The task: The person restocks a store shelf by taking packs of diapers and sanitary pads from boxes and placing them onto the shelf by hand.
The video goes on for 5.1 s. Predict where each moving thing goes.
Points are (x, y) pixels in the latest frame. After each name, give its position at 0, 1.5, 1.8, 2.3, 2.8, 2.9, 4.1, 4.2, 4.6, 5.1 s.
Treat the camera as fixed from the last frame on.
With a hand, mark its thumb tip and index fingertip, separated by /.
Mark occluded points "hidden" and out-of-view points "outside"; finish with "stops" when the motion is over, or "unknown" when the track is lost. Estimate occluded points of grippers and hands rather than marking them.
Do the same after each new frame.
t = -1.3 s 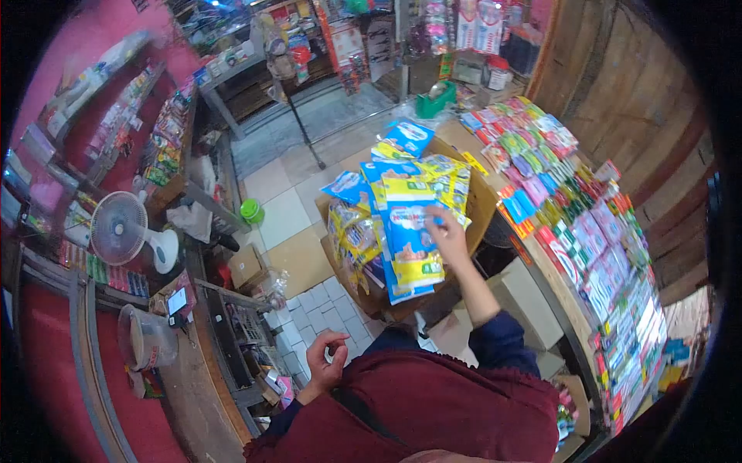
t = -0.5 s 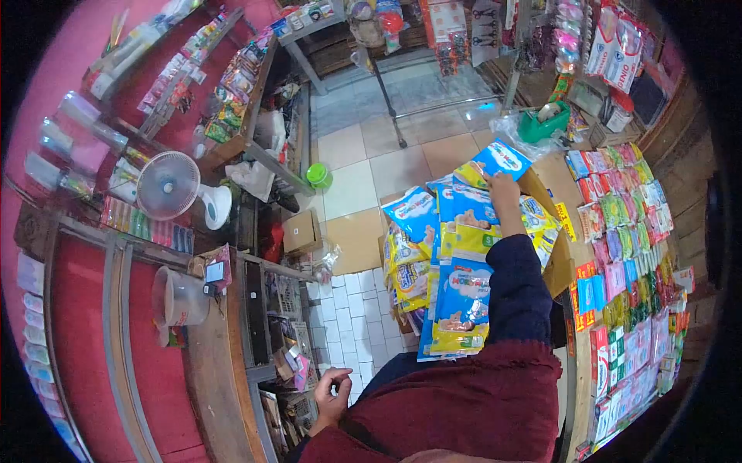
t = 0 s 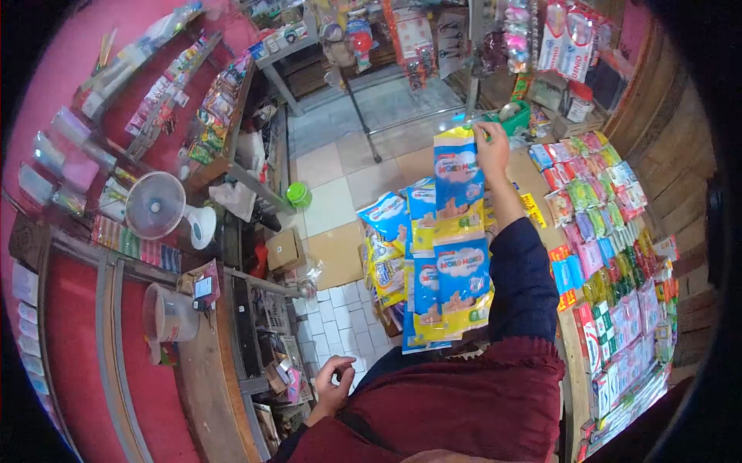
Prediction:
blue and yellow diaper strip: (459, 185) outside outside outside outside outside (229, 454) (231, 454) (227, 460) outside
left hand: (352, 369)/(352, 361) outside outside outside outside outside (245, 462)/(233, 458) (246, 462)/(234, 457) outside outside
right hand: (476, 129)/(478, 127) outside outside (218, 445)/(212, 444) (224, 439)/(217, 437) (219, 443)/(212, 443) (223, 431)/(229, 429) (225, 431)/(231, 430) (229, 440)/(227, 437) outside

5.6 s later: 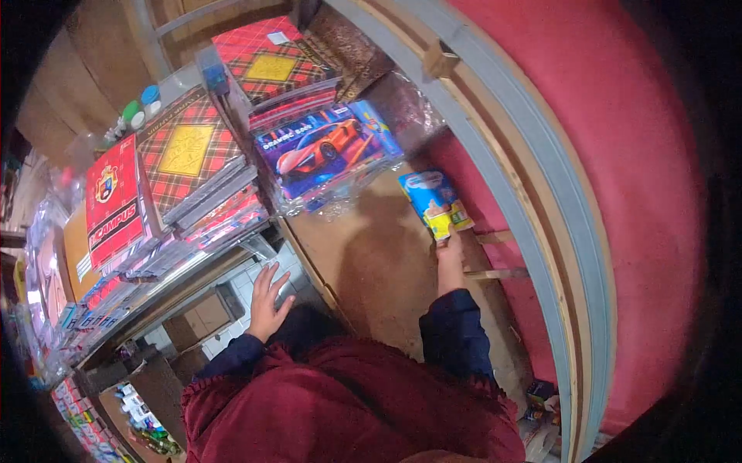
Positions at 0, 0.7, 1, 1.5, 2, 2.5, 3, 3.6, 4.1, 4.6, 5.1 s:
blue and yellow diaper strip: (435, 204) (469, 409) stops
left hand: (292, 298)/(288, 275) (279, 297)/(276, 274) (329, 312)/(339, 292) outside outside outside outside outside outside outside outside
right hand: (450, 221)/(448, 220) (447, 237)/(443, 238) (446, 322)/(444, 316) outside outside outside outside outside unknown

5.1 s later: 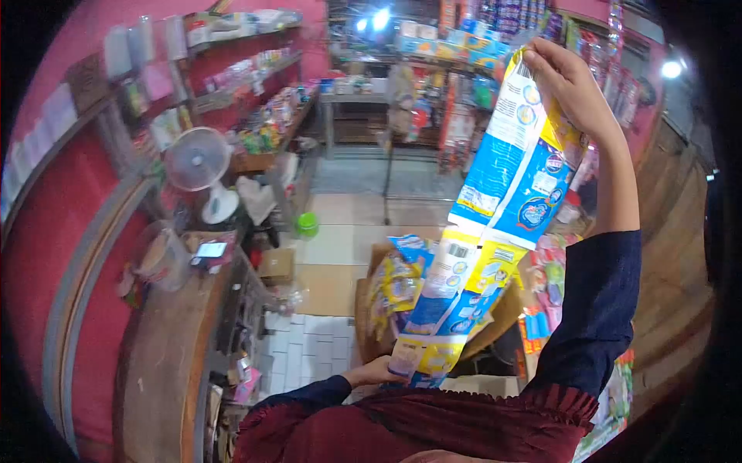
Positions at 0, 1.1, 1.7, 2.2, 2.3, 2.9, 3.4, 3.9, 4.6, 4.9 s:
blue and yellow diaper strip: (481, 243) (328, 439) (221, 427) (220, 432) (216, 411) (238, 400) (227, 430) outside outside (115, 451)
right hand: (530, 57)/(526, 52) (268, 216)/(269, 221) (198, 384)/(187, 385) (247, 405)/(228, 404) (218, 366)/(208, 355) (244, 357)/(249, 354) (235, 391)/(230, 383) outside/(175, 456) (118, 447)/(119, 444) (123, 426)/(127, 425)

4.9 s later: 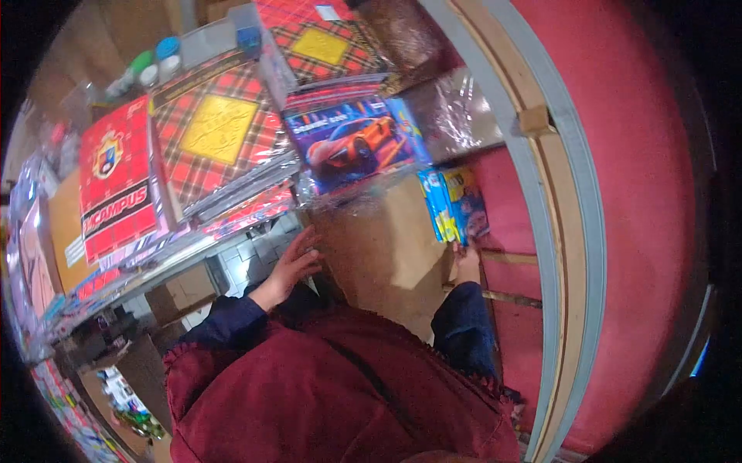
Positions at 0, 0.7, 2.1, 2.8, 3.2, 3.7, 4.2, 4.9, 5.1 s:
blue and yellow diaper strip: (465, 205) (418, 102) stops
blue and yellow diaper strip: hidden hidden (321, 462) (321, 462) outside outside outside (392, 434) (417, 381)
left hand: (313, 251)/(313, 228) (314, 252)/(322, 237) (352, 370)/(345, 373) (383, 427)/(374, 427) (369, 453)/(353, 451) outside outside (452, 367)/(446, 368) (454, 297)/(452, 299)
right hand: (468, 235)/(464, 237) (469, 241)/(461, 242) (312, 382)/(318, 377) (318, 436)/(326, 456) outside outside outside outside outside

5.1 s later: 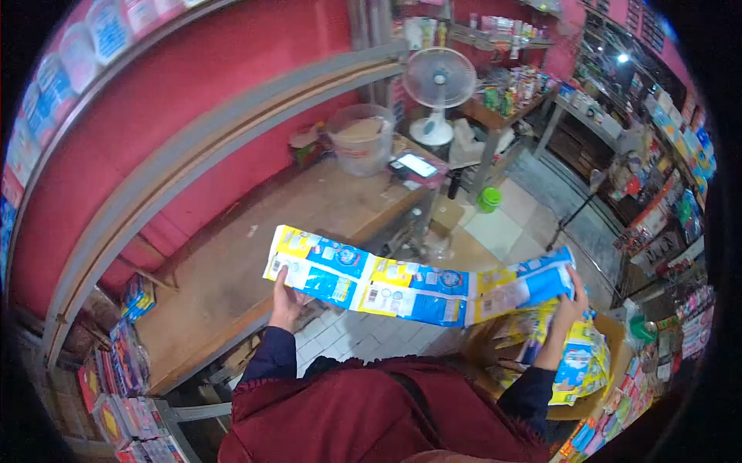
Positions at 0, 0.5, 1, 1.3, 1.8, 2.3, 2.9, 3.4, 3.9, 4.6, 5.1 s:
blue and yellow diaper strip: (417, 292) (266, 264) (244, 277) (250, 269) (275, 259) (278, 261) (238, 277) (153, 339) (123, 302) (156, 332) (130, 287)
left hand: (285, 268)/(295, 263) (200, 298)/(210, 293) (210, 297)/(214, 296) (218, 286)/(219, 287) (286, 268)/(274, 248) (304, 268)/(284, 252) (227, 312)/(243, 319) (153, 343)/(158, 337) (122, 302)/(124, 301) (146, 348)/(151, 342) (168, 422)/(170, 423)
right hand: (562, 294)/(568, 268) (351, 217)/(342, 205) (268, 292)/(260, 283) (273, 284)/(266, 278) (302, 242)/(302, 244) (300, 245)/(303, 242) (250, 262)/(249, 260) (171, 319)/(172, 313) (192, 305)/(195, 300) (149, 315)/(155, 314) (133, 281)/(136, 289)

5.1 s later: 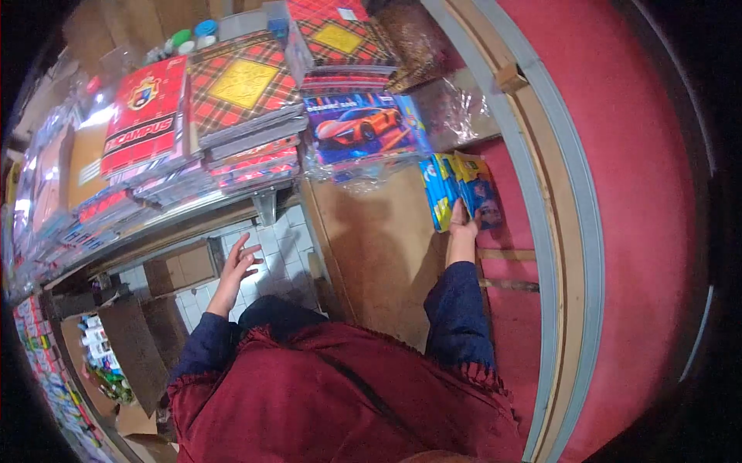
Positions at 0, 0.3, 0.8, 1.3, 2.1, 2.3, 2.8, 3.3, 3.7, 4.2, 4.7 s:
left hand: (250, 256)/(247, 235) (248, 252)/(248, 233) (270, 258)/(274, 241) (389, 357)/(397, 350) outside outside outside outside outside outside outside
right hand: (481, 209)/(467, 200) (479, 204)/(469, 192) (469, 221)/(447, 210) (419, 418)/(418, 404) outside outside outside outside outside outside outside

